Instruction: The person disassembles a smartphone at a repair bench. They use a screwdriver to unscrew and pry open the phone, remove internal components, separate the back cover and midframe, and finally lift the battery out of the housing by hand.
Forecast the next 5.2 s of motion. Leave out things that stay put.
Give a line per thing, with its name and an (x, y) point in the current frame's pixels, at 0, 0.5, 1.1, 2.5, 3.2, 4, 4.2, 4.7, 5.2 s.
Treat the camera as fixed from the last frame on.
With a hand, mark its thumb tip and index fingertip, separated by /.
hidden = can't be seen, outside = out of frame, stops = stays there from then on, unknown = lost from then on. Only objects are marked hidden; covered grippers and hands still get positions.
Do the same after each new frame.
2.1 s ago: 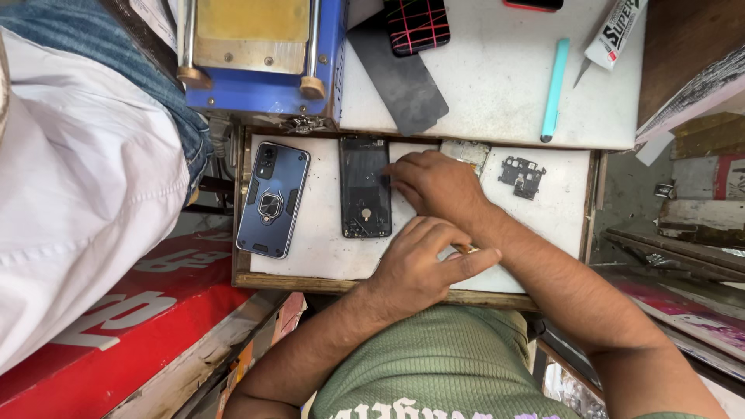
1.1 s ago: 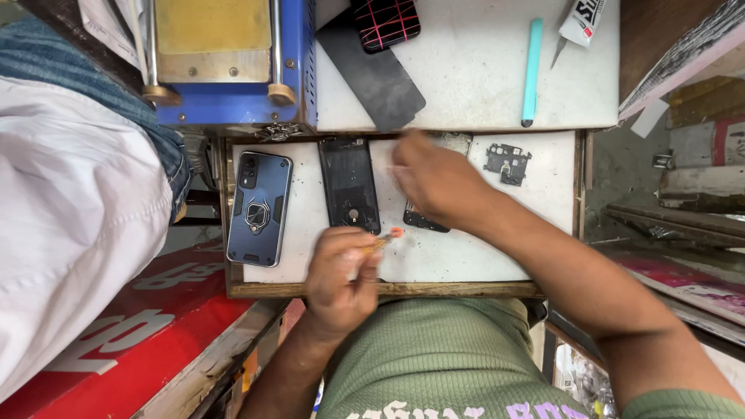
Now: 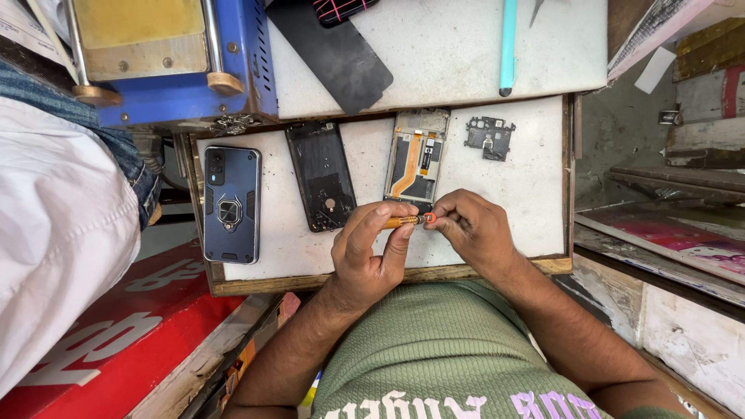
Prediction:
orange precision screwdriver: (402, 221) (409, 221) (396, 206) hidden hidden hidden hidden hidden (428, 202)
left hand: (411, 225)/(389, 203) (419, 227)/(397, 211) (406, 211)/(390, 197) (422, 211)/(449, 186) (414, 200)/(462, 183) (421, 202)/(466, 187) (421, 205)/(465, 192) (428, 205)/(465, 189) (439, 208)/(469, 197)
right hand: (426, 222)/(437, 211) (425, 220)/(437, 208) (449, 198)/(441, 191) (433, 208)/(425, 187) (433, 204)/(435, 165) (444, 203)/(433, 154) (442, 204)/(435, 156) (447, 201)/(446, 166) (442, 198)/(448, 171)

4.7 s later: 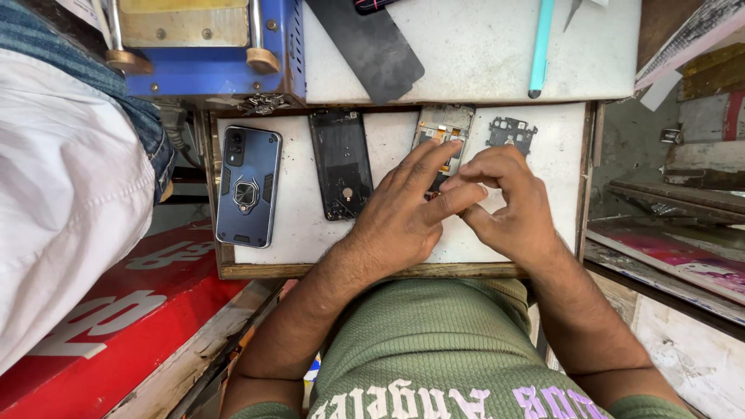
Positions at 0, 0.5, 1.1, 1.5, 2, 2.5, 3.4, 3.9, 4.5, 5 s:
orange precision screwdriver: hidden (441, 199) (387, 181) (350, 168) (301, 151) (307, 159) (399, 190) (433, 203) (386, 208) (408, 212)
left hand: (440, 203)/(482, 189) (451, 207)/(485, 197) (444, 200)/(483, 188) (448, 208)/(481, 190) (321, 145)/(274, 131) (329, 155)/(272, 134) (413, 197)/(378, 166) (440, 209)/(427, 199) (406, 208)/(372, 201) (416, 219)/(426, 215)
right hand: (459, 200)/(463, 165) (454, 197)/(464, 170) (459, 199)/(462, 163) (464, 200)/(462, 170) (468, 181)/(469, 175) (452, 188)/(452, 180) (436, 202)/(441, 196) (440, 196)/(443, 189) (446, 192)/(443, 183) (446, 192)/(442, 185)

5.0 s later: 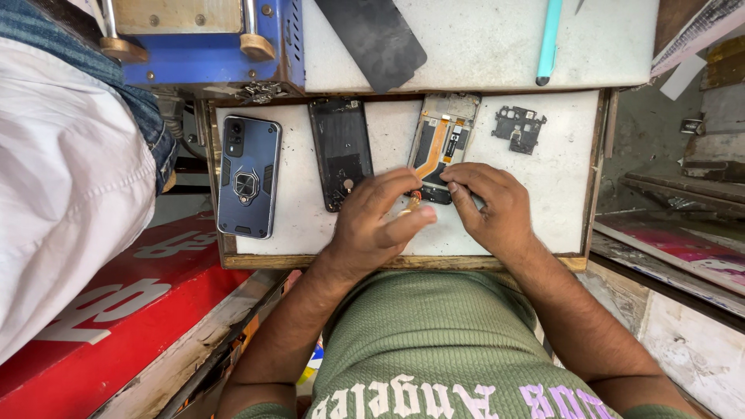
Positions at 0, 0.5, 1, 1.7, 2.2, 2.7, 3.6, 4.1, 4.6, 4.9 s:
orange precision screwdriver: (411, 204) (419, 191) (437, 191) (436, 194) (437, 194) (436, 196) (293, 199) (312, 189) (407, 197) (431, 197)
left hand: (420, 210)/(429, 207) (423, 210)/(461, 193) (439, 203)/(472, 190) (436, 205)/(469, 195) (436, 207)/(463, 199) (441, 205)/(466, 197) (313, 191)/(258, 185) (330, 186)/(276, 175) (424, 202)/(390, 177) (447, 204)/(421, 178)
right hand: (451, 183)/(447, 176) (451, 197)/(445, 166) (448, 196)/(442, 182) (447, 199)/(441, 185) (441, 201)/(438, 186) (439, 198)/(434, 186) (366, 142)/(369, 131) (391, 145)/(404, 136) (459, 203)/(467, 195) (451, 204)/(459, 195)

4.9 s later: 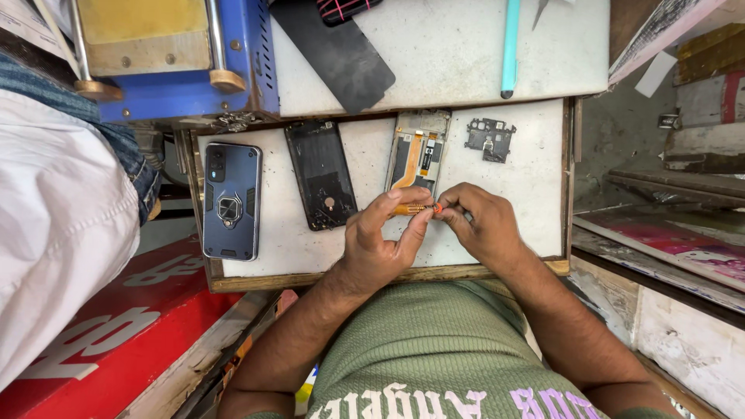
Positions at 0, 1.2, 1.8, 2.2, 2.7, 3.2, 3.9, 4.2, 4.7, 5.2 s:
orange precision screwdriver: (411, 209) (423, 211) (414, 209) (433, 217) (455, 227) (461, 223) (469, 219) (470, 224) (482, 229) (477, 227)
left hand: (429, 215)/(398, 193) (436, 212)/(415, 201) (426, 211)/(403, 200) (429, 219)/(414, 206) (451, 233)/(498, 233) (449, 225)/(489, 213) (465, 242)/(510, 233) (459, 241)/(512, 236) (485, 243)/(525, 239) (478, 239)/(516, 236)
right hand: (436, 213)/(443, 204) (438, 208)/(442, 197) (455, 194)/(449, 183) (480, 189)/(460, 180) (482, 187)/(463, 179) (452, 221)/(450, 199) (451, 224)/(452, 208) (453, 224)/(462, 201) (474, 229)/(474, 212) (472, 228)/(474, 212)

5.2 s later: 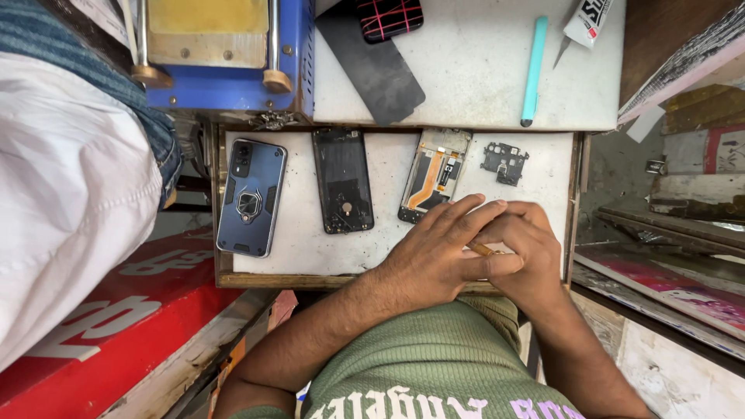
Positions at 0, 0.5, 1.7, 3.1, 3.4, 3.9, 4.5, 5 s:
orange precision screwdriver: (481, 248) (482, 244) (299, 198) (370, 199) (370, 199) (395, 211) (431, 230) (435, 232)
left hand: (480, 260)/(521, 259) (476, 249)/(522, 253) (312, 199)/(262, 180) (382, 201)/(346, 163) (382, 201)/(346, 163) (411, 224)/(406, 206) (425, 239)/(462, 233) (436, 240)/(469, 242)
right hand: (475, 249)/(479, 233) (483, 237)/(484, 232) (446, 229)/(442, 214) (440, 220)/(430, 211) (432, 223)/(426, 215) (432, 223)/(427, 212) (445, 229)/(440, 207) (443, 238)/(437, 224)

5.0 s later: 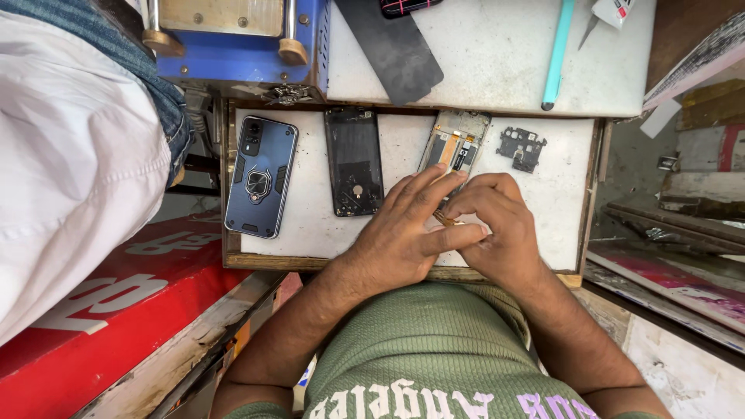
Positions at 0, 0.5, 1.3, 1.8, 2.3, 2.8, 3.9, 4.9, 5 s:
orange precision screwdriver: (446, 219) (454, 224) (447, 221) (444, 225) (586, 168) (602, 72) (600, 65) stops
phone midframe with orange flex cable: (452, 158) (452, 158) (452, 158) (452, 158) (452, 158) (452, 158) (452, 156) (437, 197) (435, 195)
small black motherboard cover: (520, 148) (520, 148) (520, 148) (520, 148) (520, 148) (520, 148) (515, 168) (456, 156) (455, 155)
left hand: (447, 227)/(481, 229) (459, 235)/(482, 233) (459, 238)/(473, 238) (459, 238)/(469, 239) (367, 196)/(369, 169) (359, 208)/(348, 188) (455, 206)/(448, 168) (441, 166)/(451, 137) (442, 162)/(452, 135)
right hand: (453, 225)/(449, 210) (470, 224)/(476, 201) (454, 231)/(465, 203) (456, 232)/(458, 208) (569, 141)/(561, 144) (605, 107)/(592, 63) (522, 175)/(525, 149) (461, 162)/(465, 147) (463, 162)/(468, 147)

